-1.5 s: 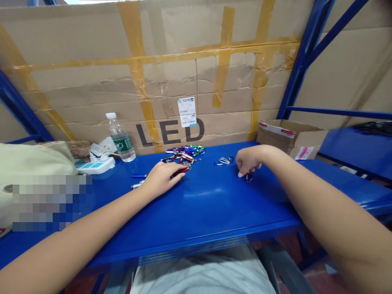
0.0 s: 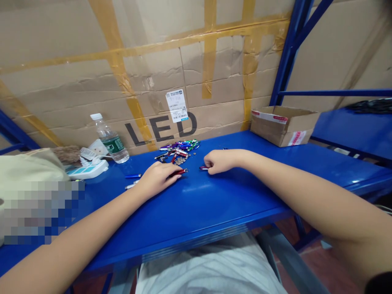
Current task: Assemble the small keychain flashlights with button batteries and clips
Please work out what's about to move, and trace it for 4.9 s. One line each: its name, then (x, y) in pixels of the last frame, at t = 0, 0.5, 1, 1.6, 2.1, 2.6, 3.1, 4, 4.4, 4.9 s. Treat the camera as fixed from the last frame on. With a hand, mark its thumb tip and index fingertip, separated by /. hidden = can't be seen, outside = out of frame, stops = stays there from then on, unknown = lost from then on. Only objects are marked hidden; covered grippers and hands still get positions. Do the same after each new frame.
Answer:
red keychain flashlight: (180, 171) (177, 175) (175, 167) (178, 167) (179, 162) (182, 139) hidden hidden hidden hidden
red carabiner clip: (204, 168) (185, 176) (184, 171) (186, 165) (187, 160) hidden hidden hidden hidden hidden
silver flashlight body: (134, 184) (134, 184) (134, 184) (134, 184) (134, 184) (134, 184) (134, 184) (139, 183) (147, 172) (169, 178)
left hand: (181, 176)/(183, 171) (178, 177)/(179, 173) (181, 168)/(174, 176) (182, 170)/(180, 174) (182, 162)/(178, 168) (185, 137)/(181, 139) (166, 150)/(167, 152) (148, 179)/(146, 181) (163, 167)/(162, 165) (178, 179)/(178, 175)
right hand: (211, 171)/(211, 171) (187, 182)/(191, 181) (184, 174)/(187, 170) (187, 166)/(190, 164) (189, 162)/(193, 160) (209, 151)/(209, 147) (205, 154)/(205, 149) (197, 159)/(190, 158) (201, 158)/(195, 160) (191, 167)/(185, 166)

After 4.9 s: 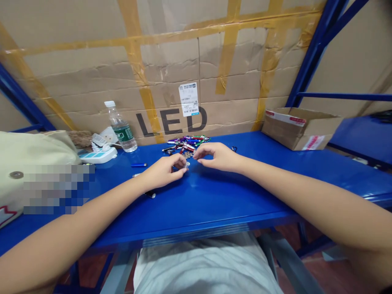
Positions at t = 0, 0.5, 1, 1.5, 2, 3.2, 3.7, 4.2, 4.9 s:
silver flashlight body: (184, 165) (186, 168) (188, 169) (189, 168) (177, 150) (184, 159) (188, 161) stops
left hand: (187, 171)/(187, 167) (190, 173)/(190, 169) (190, 174)/(191, 169) (189, 173)/(191, 167) (176, 153)/(175, 148) (182, 161)/(183, 157) (185, 164)/(186, 160) stops
right hand: (200, 161)/(194, 159) (196, 165)/(189, 162) (195, 169)/(189, 168) (196, 169)/(189, 166) (200, 158)/(192, 155) (200, 162)/(194, 155) (201, 164)/(193, 158) (194, 161)/(187, 154) (191, 163)/(186, 160)

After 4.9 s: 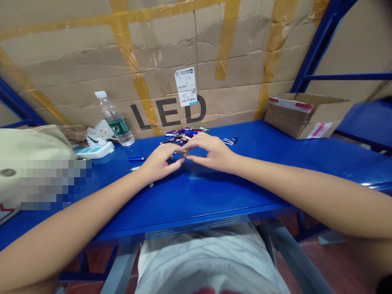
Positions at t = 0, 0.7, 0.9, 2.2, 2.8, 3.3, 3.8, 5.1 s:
silver flashlight body: (183, 155) (159, 138) (159, 141) (179, 157) (176, 155) (180, 156) (180, 157) (174, 154)
left hand: (183, 159)/(186, 154) (158, 141)/(159, 137) (160, 144)/(161, 140) (178, 161)/(181, 159) (177, 158)/(180, 155) (179, 160)/(181, 158) (180, 160)/(183, 157) (175, 156)/(176, 154)
right hand: (189, 156)/(183, 152) (181, 151)/(179, 150) (176, 152)/(173, 153) (195, 154)/(196, 155) (193, 164)/(191, 166) (189, 155)/(190, 157) (189, 152)/(188, 155) (195, 152)/(190, 152)

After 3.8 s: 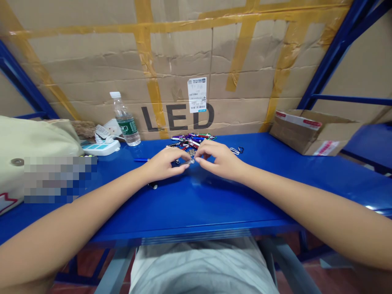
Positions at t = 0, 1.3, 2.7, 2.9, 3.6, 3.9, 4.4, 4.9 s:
left hand: (188, 165)/(191, 162) (182, 161)/(184, 158) (184, 165)/(186, 163) (184, 165)/(187, 163) (185, 166)/(187, 163) stops
right hand: (198, 158)/(197, 161) (202, 158)/(197, 158) (206, 160)/(205, 160) (206, 163)/(206, 163) (205, 166)/(203, 165) (197, 162)/(195, 160) (196, 165)/(193, 162) (197, 166)/(194, 164)

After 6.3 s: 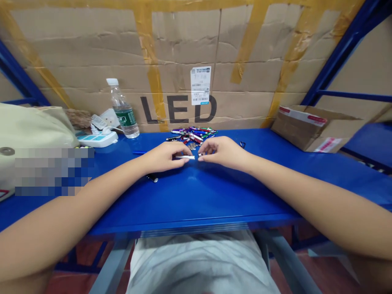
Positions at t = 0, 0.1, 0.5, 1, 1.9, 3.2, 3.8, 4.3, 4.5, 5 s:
silver flashlight body: (186, 158) (189, 159) (190, 157) (194, 159) (193, 154) (194, 155) (193, 155) (193, 157) (191, 152) (190, 153)
silver carabiner clip: (240, 145) (240, 145) (240, 145) (240, 145) (240, 145) (240, 145) (240, 145) (240, 145) (238, 143) (234, 138)
left hand: (188, 161)/(192, 159) (191, 161)/(195, 160) (193, 160)/(196, 158) (195, 161)/(197, 160) (197, 156)/(197, 156) (194, 157)/(195, 155) (195, 156)/(193, 156) (195, 158)/(193, 157) (192, 154)/(192, 153) (192, 155)/(191, 154)
right hand: (201, 161)/(201, 156) (200, 160)/(200, 156) (198, 161)/(200, 158) (200, 162)/(202, 161) (203, 155)/(200, 152) (201, 156)/(204, 158) (200, 156)/(204, 159) (198, 155)/(205, 166) (223, 145)/(225, 146) (232, 142)/(233, 144)

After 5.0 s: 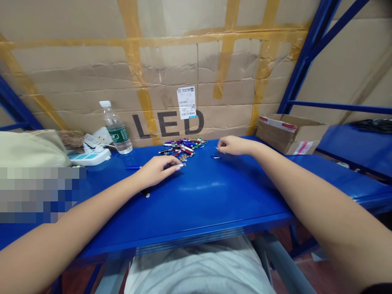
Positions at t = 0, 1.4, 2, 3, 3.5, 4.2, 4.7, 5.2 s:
silver flashlight body: (179, 165) (177, 172) (178, 165) (180, 141) (183, 139) (173, 141) stops
silver carabiner clip: (219, 149) (190, 171) (188, 162) hidden hidden hidden hidden hidden
left hand: (181, 168)/(181, 167) (181, 169)/(183, 170) (178, 169)/(182, 163) (182, 139)/(184, 140) (183, 140)/(184, 136) (159, 157)/(170, 156) (159, 156)/(164, 152) (137, 167)/(139, 165)
right hand: (219, 152)/(220, 154) (189, 171)/(197, 178) (190, 165)/(195, 168) (196, 154)/(197, 151) (203, 159)/(202, 157) (189, 166)/(184, 160) (190, 166)/(186, 160) (194, 163)/(188, 160)

